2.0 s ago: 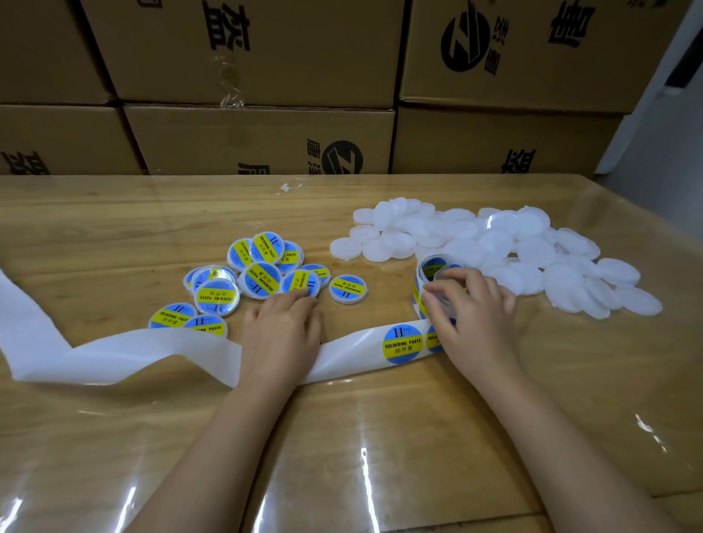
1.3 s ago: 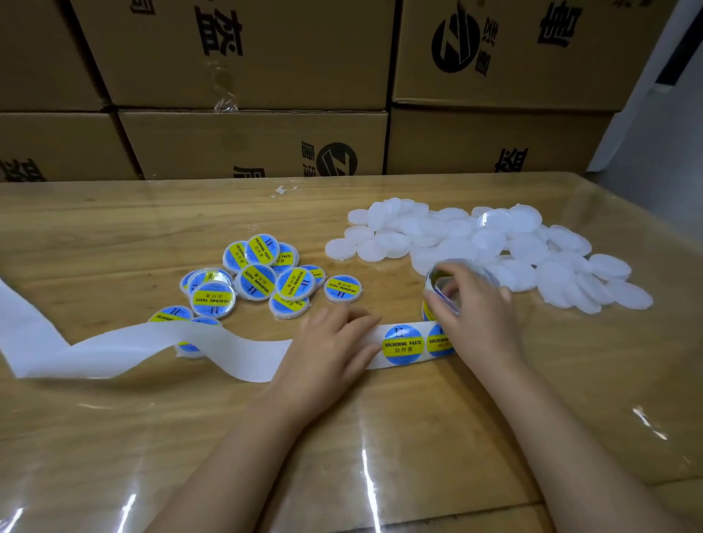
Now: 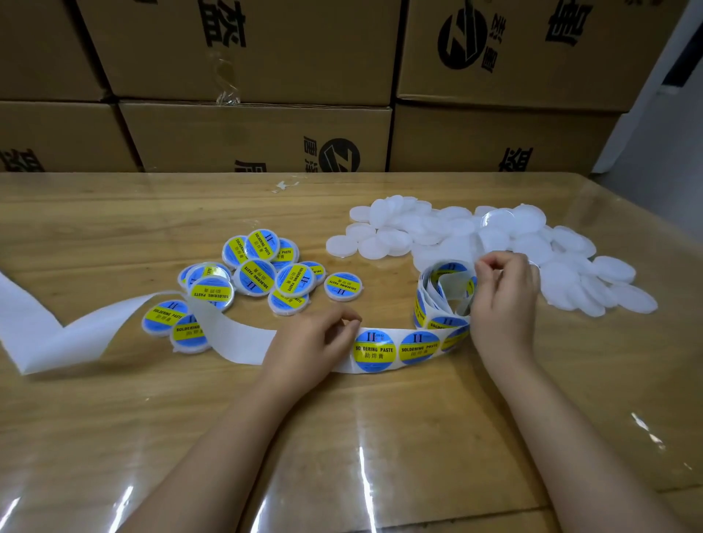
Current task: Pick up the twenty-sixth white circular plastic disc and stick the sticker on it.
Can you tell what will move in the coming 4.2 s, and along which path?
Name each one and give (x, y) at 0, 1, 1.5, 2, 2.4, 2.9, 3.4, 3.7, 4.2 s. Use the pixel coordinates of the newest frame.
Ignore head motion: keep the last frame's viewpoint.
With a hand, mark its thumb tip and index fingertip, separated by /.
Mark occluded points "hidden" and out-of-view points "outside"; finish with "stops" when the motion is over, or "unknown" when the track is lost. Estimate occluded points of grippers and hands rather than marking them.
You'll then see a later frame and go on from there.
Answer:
white plastic disc: (493, 276) (345, 294) (351, 294) (359, 300) (362, 307) (360, 312) (357, 312) (348, 295) (366, 303)
round blue and yellow sticker: (373, 351) (370, 345) (366, 346) (359, 358) (354, 361) (350, 367) (360, 353) (381, 303) (379, 306)
round blue and yellow sticker: (418, 347) (410, 341) hidden hidden hidden hidden (394, 361) (408, 365) (408, 365)
left hand: (355, 323)/(361, 322) (337, 298)/(330, 322) (350, 308)/(342, 305) (355, 312)/(342, 323) (354, 322)/(346, 333) (356, 324)/(338, 339) (351, 318)/(336, 333) (339, 304)/(342, 313) (357, 314)/(362, 302)
right hand: (485, 266)/(480, 267) (389, 329)/(392, 336) (380, 332)/(385, 337) (370, 345)/(369, 343) (368, 348)/(337, 338) (353, 349)/(348, 356) (367, 329)/(360, 329) (401, 295)/(392, 290) (395, 299)/(390, 295)

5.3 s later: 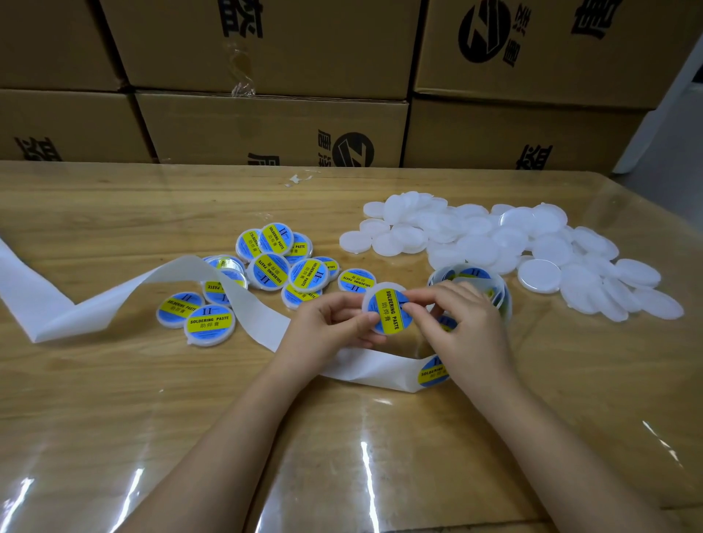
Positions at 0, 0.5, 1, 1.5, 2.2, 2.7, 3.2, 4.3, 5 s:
white plastic disc: (387, 309) (388, 312) (386, 310) (386, 304) (400, 320) (382, 294) (400, 332) (389, 308) (313, 292)
round blue and yellow sticker: (389, 310) (390, 313) (387, 312) (387, 305) (401, 322) (385, 295) (401, 335) (390, 309) (315, 292)
left hand: (377, 317)/(383, 306) (376, 316)/(388, 307) (374, 313)/(386, 306) (369, 307)/(383, 300) (385, 323)/(400, 316) (366, 301)/(374, 309) (384, 313)/(386, 336) (379, 311)/(393, 309) (314, 291)/(315, 284)
right hand: (406, 304)/(403, 298) (409, 304)/(403, 297) (405, 300)/(427, 259) (404, 306)/(421, 262) (402, 297)/(426, 258) (388, 316)/(410, 260) (392, 307)/(419, 253) (404, 302)/(388, 268) (533, 275)/(536, 257)

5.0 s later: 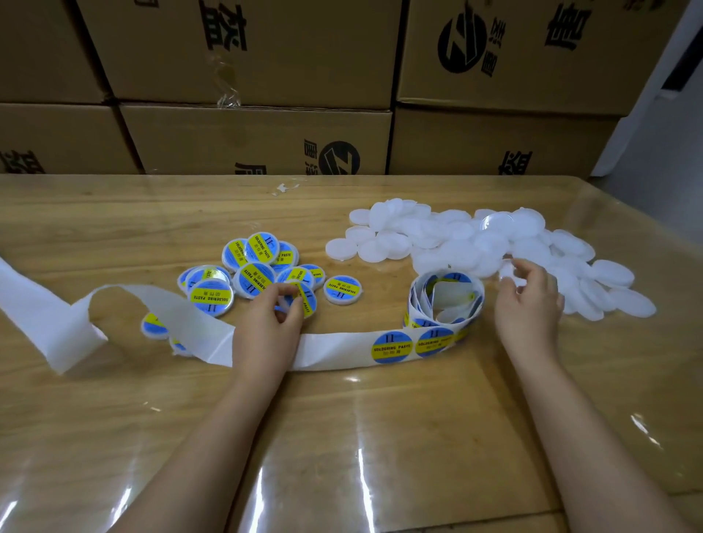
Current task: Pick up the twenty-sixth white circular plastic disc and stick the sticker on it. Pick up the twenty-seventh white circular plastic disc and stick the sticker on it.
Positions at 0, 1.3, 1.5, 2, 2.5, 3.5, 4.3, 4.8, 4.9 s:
round blue and yellow sticker: (300, 300) (285, 298) stops
white plastic disc: (514, 274) (489, 299) (490, 298) (379, 315) (368, 312) (363, 305) (359, 304) (364, 317) (364, 320)
round blue and yellow sticker: (391, 346) (393, 350) (389, 343) (398, 350) (398, 350) (398, 350) (360, 357) (355, 364) (354, 366)
left hand: (300, 299)/(301, 292) (374, 338)/(371, 337) (364, 328)/(366, 321) (359, 312)/(361, 314) (347, 300)/(362, 295) (357, 314)/(347, 326) (349, 315)/(331, 326) (358, 331)/(353, 337) (353, 335)/(352, 339)
right hand: (511, 278)/(515, 260) (482, 297)/(482, 280) (485, 296)/(493, 280) (363, 322)/(387, 266) (383, 304)/(382, 298) (414, 313)/(396, 315) (374, 343)/(374, 346) (370, 355)/(339, 346) (369, 355)/(337, 348)

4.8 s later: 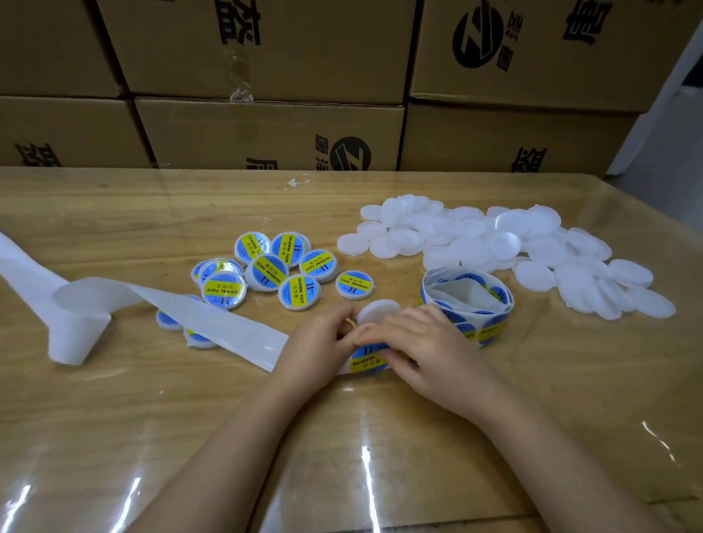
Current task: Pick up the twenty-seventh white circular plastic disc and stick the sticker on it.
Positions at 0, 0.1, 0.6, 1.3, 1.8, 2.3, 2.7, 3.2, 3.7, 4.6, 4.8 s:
white plastic disc: (378, 312) (377, 315) (369, 309) (379, 304) (386, 307) (384, 309) (378, 307) (387, 307) (405, 324) (389, 300) (395, 305)
round blue and yellow sticker: (369, 358) (369, 360) (372, 363) (395, 296) (389, 308) (387, 309) (380, 308) (391, 309) (408, 327) (392, 300) (400, 305)
left hand: (371, 326)/(366, 331) (365, 330)/(364, 334) (361, 318)/(350, 329) (366, 314)/(373, 315) (372, 318)/(382, 319) (372, 318)/(379, 319) (367, 310)/(374, 317) (369, 316)/(384, 319) (390, 336)/(399, 338) (372, 311)/(387, 319) (383, 315)/(396, 323)
right hand: (383, 350)/(353, 340) (382, 350)/(350, 342) (371, 344)/(369, 346) (413, 295)/(414, 288) (407, 305)/(405, 299) (406, 308)/(401, 302) (414, 298)/(402, 282) (413, 295)/(411, 272) (391, 309)/(398, 276) (383, 316)/(401, 268) (381, 322)/(398, 267)

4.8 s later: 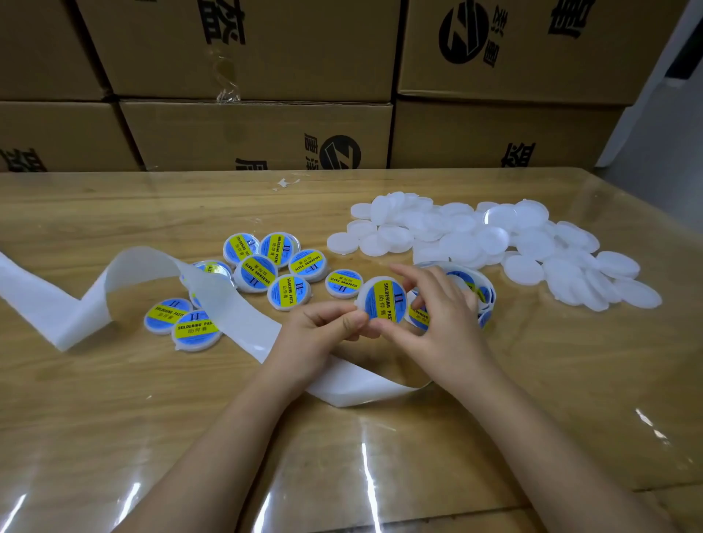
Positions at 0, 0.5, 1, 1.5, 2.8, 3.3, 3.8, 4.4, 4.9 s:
roll of blue and yellow stickers with white backing strip: (457, 291) (457, 291) (457, 291) (457, 291) (457, 291) (457, 291) (457, 291) (457, 291) (440, 296)
white plastic disc: (382, 302) (394, 327) (378, 299) (377, 305) (379, 320) (366, 307) (297, 291) (307, 288) (299, 288)
round blue and yellow sticker: (384, 302) (396, 328) (380, 299) (378, 306) (380, 321) (367, 308) (298, 291) (308, 288) (299, 288)
left hand: (370, 313)/(383, 320) (380, 330)/(391, 342) (367, 312)/(376, 323) (372, 326)/(370, 317) (382, 328)/(373, 324) (360, 307)/(368, 299) (291, 296)/(279, 264) (328, 311)/(307, 277) (356, 314)/(362, 309)
right hand: (368, 320)/(384, 265) (378, 304)/(399, 260) (369, 315)/(393, 256) (386, 295)/(382, 275) (387, 296)/(399, 316) (375, 314)/(376, 300) (410, 289)/(396, 288) (407, 294)/(397, 298) (444, 271)/(426, 277)

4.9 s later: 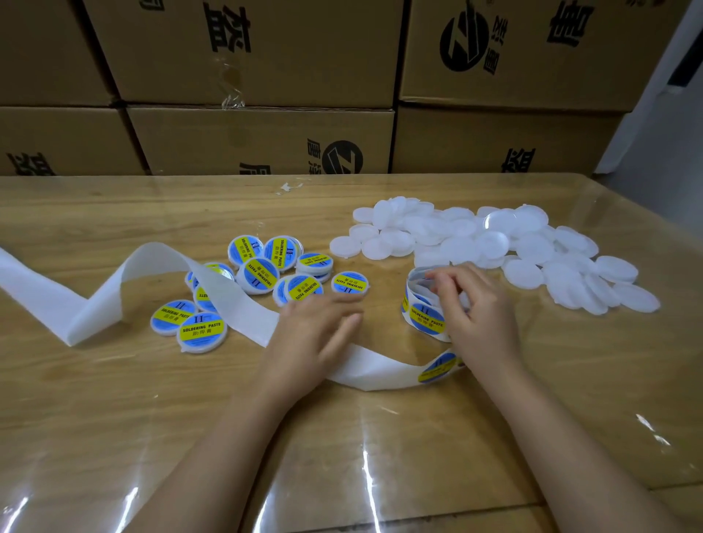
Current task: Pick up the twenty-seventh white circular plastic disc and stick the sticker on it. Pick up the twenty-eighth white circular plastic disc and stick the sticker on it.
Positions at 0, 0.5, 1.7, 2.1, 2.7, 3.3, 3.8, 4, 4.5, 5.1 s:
white plastic disc: hidden (571, 286) (374, 318) (366, 299) (386, 311) (373, 311) (373, 305) (353, 288) (363, 295) (370, 310)
left hand: (359, 316)/(364, 311) (360, 334)/(371, 328) (361, 314)/(362, 311) (353, 305)/(348, 329) (366, 319)/(370, 306) (354, 318)/(356, 313) (358, 308)/(354, 306) (341, 297)/(331, 311) (356, 311)/(350, 325) (357, 326)/(350, 330)
right hand: (445, 275)/(427, 281) (537, 294)/(548, 271) (394, 317)/(374, 309) (404, 327)/(389, 283) (399, 312)/(395, 308) (390, 310)/(385, 290) (389, 314)/(384, 293) (388, 330)/(388, 326) (376, 339)/(368, 337) (364, 352)/(347, 351)

